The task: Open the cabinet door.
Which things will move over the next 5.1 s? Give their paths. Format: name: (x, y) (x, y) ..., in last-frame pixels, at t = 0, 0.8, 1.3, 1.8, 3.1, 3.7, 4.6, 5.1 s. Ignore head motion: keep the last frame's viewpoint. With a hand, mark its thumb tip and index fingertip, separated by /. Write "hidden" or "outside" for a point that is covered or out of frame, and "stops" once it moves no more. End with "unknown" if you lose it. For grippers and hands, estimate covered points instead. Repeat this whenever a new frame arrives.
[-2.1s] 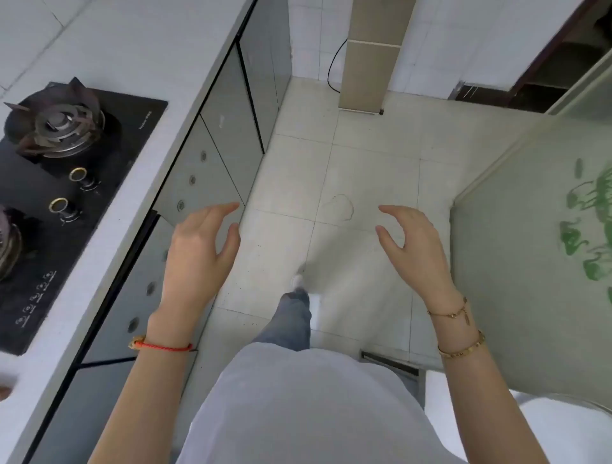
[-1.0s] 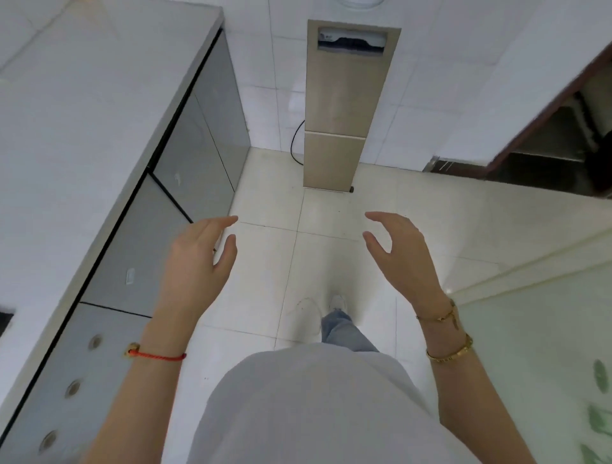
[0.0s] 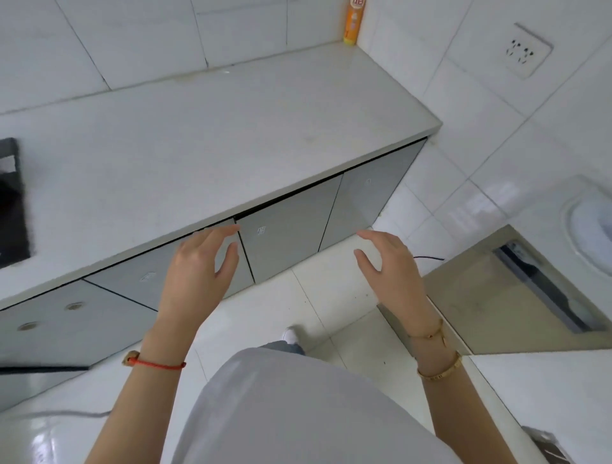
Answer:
gray cabinet door with black frame: (164, 273) (164, 273) (164, 273) (164, 273) (164, 273) (189, 270) (196, 289) (195, 307)
left hand: (232, 248)/(236, 232) (226, 213)/(221, 201) (238, 231)/(229, 219) (230, 266)/(223, 257) (222, 233)/(212, 224) (223, 238)/(214, 225) (248, 281)/(227, 280) (236, 318)/(215, 322)
right hand: (359, 253)/(359, 235) (314, 167)/(306, 156) (310, 176)/(299, 166) (288, 221)/(280, 214) (255, 234)/(249, 224) (248, 240)/(242, 226) (253, 283)/(245, 270) (243, 324)/(231, 316)

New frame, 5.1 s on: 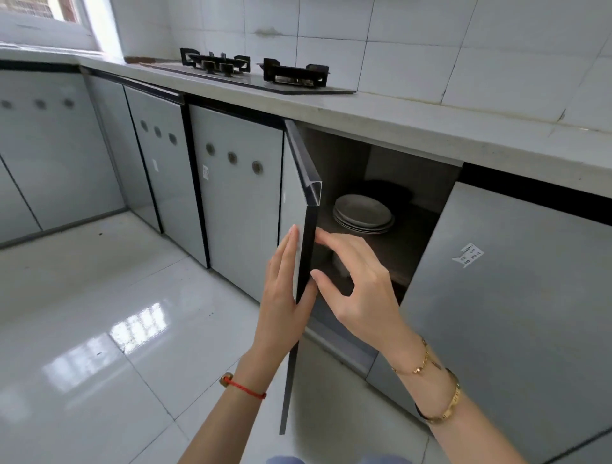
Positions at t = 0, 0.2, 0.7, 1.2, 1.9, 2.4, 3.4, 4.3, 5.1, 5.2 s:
gray cabinet door with black frame: (296, 273) (273, 266) (245, 252) (230, 244) (223, 243) (229, 237) stops
gray cabinet door with black frame: (497, 320) (497, 320) (497, 320) (497, 320) (497, 320) (497, 320) (527, 318) (536, 433) outside outside
left hand: (315, 276)/(295, 231) (277, 275)/(260, 230) (198, 275)/(170, 231) (156, 270)/(125, 227) (149, 270)/(121, 230) (242, 259)/(233, 226) (436, 243)/(435, 215) (494, 414)/(517, 393) unknown
right hand: (313, 270)/(317, 234) (270, 269)/(279, 222) (179, 264)/(187, 197) (130, 237)/(134, 177) (125, 231)/(131, 177) (269, 238)/(274, 203) (438, 211)/(462, 176) (533, 358)/outside unknown

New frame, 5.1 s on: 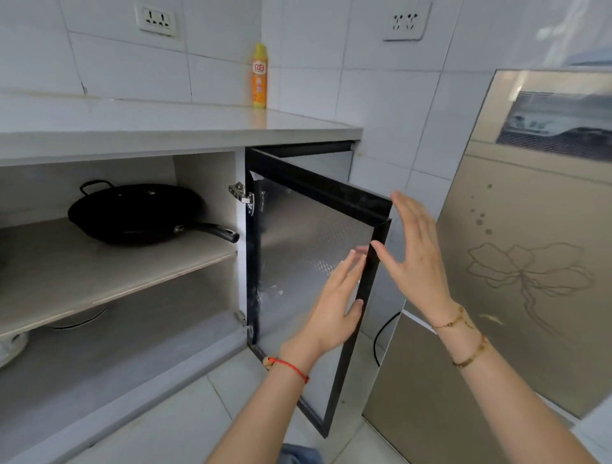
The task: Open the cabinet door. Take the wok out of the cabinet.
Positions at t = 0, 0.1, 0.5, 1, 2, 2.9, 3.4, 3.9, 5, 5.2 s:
gray cabinet door with black frame: (308, 277) (312, 275) (313, 272) (304, 250) stops
black wok with long handle: (137, 213) (137, 213) (137, 213) (137, 213) (139, 199) (144, 217) (139, 231) (143, 231) (144, 197) (150, 159)
left hand: (357, 298)/(362, 253) (366, 295)/(369, 248) (368, 296)/(368, 249) (291, 271)/(296, 246) (187, 228)/(181, 229) (199, 256)/(199, 262) (182, 282)/(186, 293) (178, 295)/(178, 294) (240, 336)/(229, 334) (295, 344)/(265, 350)
right hand: (375, 239)/(398, 195) (383, 235)/(404, 192) (386, 234)/(407, 191) (337, 237)/(343, 205) (200, 228)/(207, 215) (197, 265)/(210, 266) (177, 302)/(179, 306) (169, 315)/(171, 319) (223, 397)/(219, 383) (281, 451)/(286, 442)

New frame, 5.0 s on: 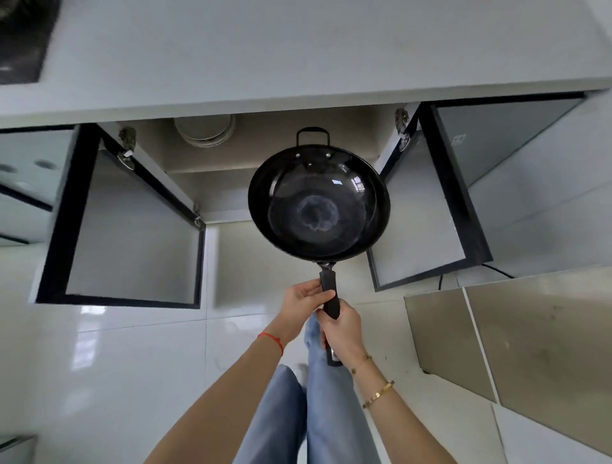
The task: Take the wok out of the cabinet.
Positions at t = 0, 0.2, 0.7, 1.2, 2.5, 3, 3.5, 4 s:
black wok with long handle: (319, 203) (326, 223) (346, 250) (324, 204) outside outside hidden outside
left hand: (333, 296)/(332, 285) (340, 337)/(335, 320) (371, 404)/(362, 371) (401, 372)/(384, 339) outside outside outside outside
right hand: (319, 311)/(319, 311) (324, 352)/(326, 353) (347, 421)/(354, 428) (388, 401)/(393, 403) outside outside outside outside

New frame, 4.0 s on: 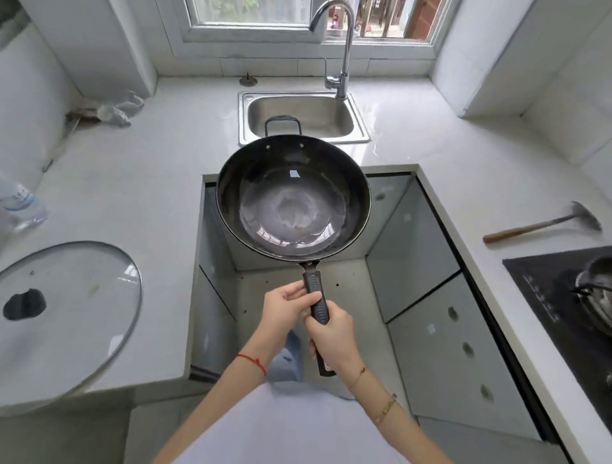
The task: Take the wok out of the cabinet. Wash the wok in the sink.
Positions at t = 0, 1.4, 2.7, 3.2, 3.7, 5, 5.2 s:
black wok with long handle: (293, 198) (299, 83) (297, 94) stops
chrome faucet lever: (326, 73) (326, 73) (326, 73) (327, 67) (324, 68) (324, 45) (324, 45)
left hand: (319, 299)/(315, 283) (317, 135)/(312, 135) (316, 141)/(314, 144) (321, 141)/(315, 142) (319, 141)/(314, 138) (315, 140)/(309, 144) (316, 138)/(314, 143)
right hand: (308, 315)/(309, 317) (311, 137)/(310, 139) (337, 86)/(341, 83) (318, 62)/(328, 55) (321, 67)/(323, 60) (307, 146)/(310, 149) (307, 147)/(308, 150)

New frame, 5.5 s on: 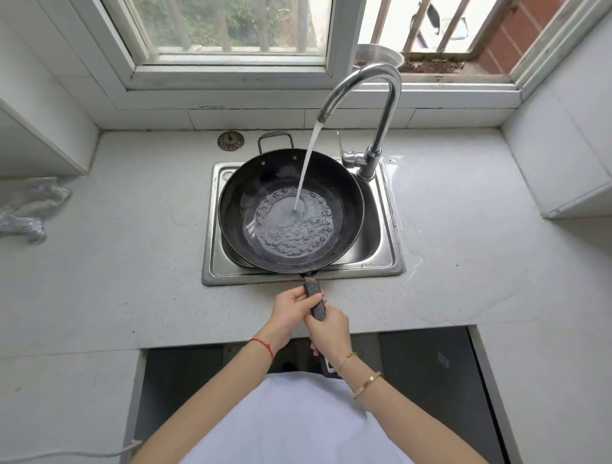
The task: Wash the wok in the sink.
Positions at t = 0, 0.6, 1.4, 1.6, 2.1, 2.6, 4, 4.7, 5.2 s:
black wok with long handle: (291, 210) (293, 206) (288, 206) (293, 202) (283, 202) (291, 205) (259, 200) stops
left hand: (321, 299)/(320, 291) (331, 295)/(334, 287) (326, 288)/(326, 281) (329, 290)/(333, 284) (326, 285)/(327, 282) (331, 293)/(334, 287) (314, 288)/(312, 283) (301, 279)/(307, 276) (308, 280)/(314, 280)
right hand: (309, 309)/(308, 321) (324, 310)/(322, 321) (318, 304)/(316, 316) (327, 308)/(326, 320) (319, 305)/(321, 318) (329, 311)/(327, 321) (305, 311)/(310, 316) (295, 310)/(303, 316) (311, 306)/(315, 310)

